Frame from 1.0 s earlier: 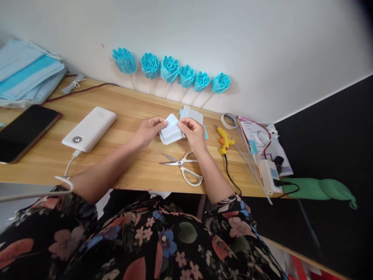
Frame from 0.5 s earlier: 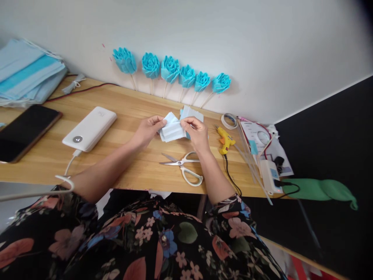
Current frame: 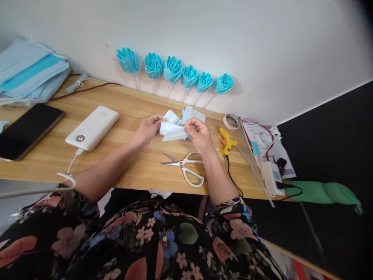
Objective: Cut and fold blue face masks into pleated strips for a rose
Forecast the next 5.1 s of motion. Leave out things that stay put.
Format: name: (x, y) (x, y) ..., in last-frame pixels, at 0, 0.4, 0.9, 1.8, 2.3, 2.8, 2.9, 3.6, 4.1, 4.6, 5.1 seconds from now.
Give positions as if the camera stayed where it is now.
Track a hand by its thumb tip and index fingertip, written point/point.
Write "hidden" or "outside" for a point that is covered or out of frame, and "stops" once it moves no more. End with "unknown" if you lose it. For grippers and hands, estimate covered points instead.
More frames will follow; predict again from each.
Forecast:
small pale blue mask squares: (173, 128) (174, 132) (175, 136) (172, 126) (176, 131) (175, 133) (177, 134) (175, 129) (175, 129) (169, 130) (169, 125)
left hand: (170, 120)/(167, 122) (175, 124)/(172, 127) (179, 130)/(176, 131) (169, 118)/(167, 123) (176, 124)/(173, 129) (179, 131)/(176, 133) (179, 132)/(176, 134) unknown
right hand: (185, 126)/(184, 128) (178, 127)/(178, 122) (178, 125)/(178, 123) (181, 127)/(183, 127) (181, 123)/(183, 125) (178, 125)/(179, 124) (179, 126)/(179, 120) (175, 131)/(173, 122) (176, 131)/(171, 123) (172, 131)/(167, 128) (173, 130)/(176, 116)

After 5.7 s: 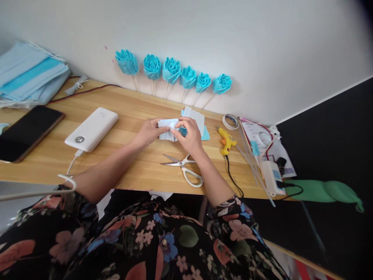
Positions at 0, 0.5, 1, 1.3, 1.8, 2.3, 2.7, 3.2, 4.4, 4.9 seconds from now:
small pale blue mask squares: (168, 124) (168, 124) (169, 124) (170, 124) (176, 128) (175, 129) (171, 124) (172, 130) (172, 144) (168, 145)
left hand: (173, 128)/(170, 126) (173, 128)/(170, 127) (173, 128)/(171, 125) (173, 129)/(171, 122) (176, 129)/(174, 126) (178, 131)/(173, 136) (173, 125)/(168, 133) (173, 129)/(170, 131) (171, 134)/(174, 134) (171, 135)/(173, 135)
right hand: (172, 129)/(176, 128) (174, 128)/(177, 132) (176, 128)/(179, 131) (174, 127)/(176, 118) (180, 122)/(182, 126) (182, 122)/(182, 124) (174, 127)/(179, 131) (178, 125)/(180, 125) (185, 125)/(181, 120) (196, 121)/(192, 123)

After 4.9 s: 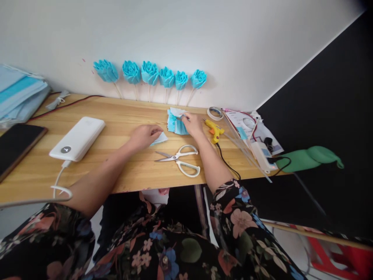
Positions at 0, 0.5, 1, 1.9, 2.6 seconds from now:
large pleated blue and white mask piece: (178, 114) (189, 97) (147, 115) (160, 122) (160, 124)
left hand: (160, 132)/(163, 133) (161, 127)/(161, 124) (151, 118)/(152, 111) (149, 116)/(150, 115) (146, 110)/(147, 106)
right hand: (182, 117)/(180, 120) (206, 92)/(199, 93) (186, 104)/(175, 104) (173, 114)/(172, 114) (170, 115)/(168, 110)

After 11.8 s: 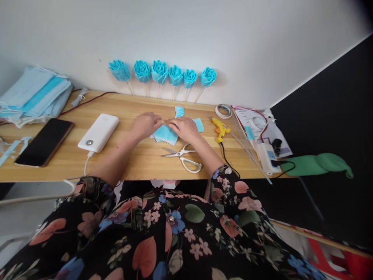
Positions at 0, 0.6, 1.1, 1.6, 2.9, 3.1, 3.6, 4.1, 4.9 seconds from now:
large pleated blue and white mask piece: (166, 134) (166, 131) (167, 128) (169, 127) (168, 128) (168, 128) (169, 128) (179, 120) (176, 121)
right hand: (170, 125)/(170, 127) (171, 125)/(173, 126) (173, 124)/(171, 118) (174, 124)/(177, 130) (173, 124)/(177, 130) (174, 124)/(177, 130) (173, 124)/(177, 130) (186, 114)/(185, 122) (183, 115)/(183, 123)

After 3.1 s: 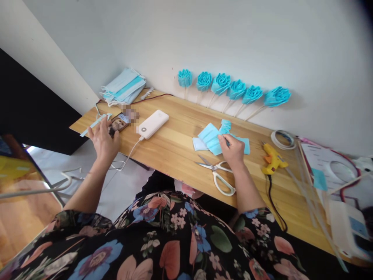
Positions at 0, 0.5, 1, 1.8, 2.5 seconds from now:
large pleated blue and white mask piece: (212, 138) (212, 139) (226, 134) stops
left hand: (118, 132)/(107, 115) (127, 121)/(121, 111) (208, 101)/(213, 98) (226, 125)/(225, 109) (211, 113)/(209, 103)
right hand: (219, 136)/(219, 143) (219, 136)/(219, 143) (237, 131)/(232, 138) (233, 130)/(229, 138) (234, 131)/(230, 135)

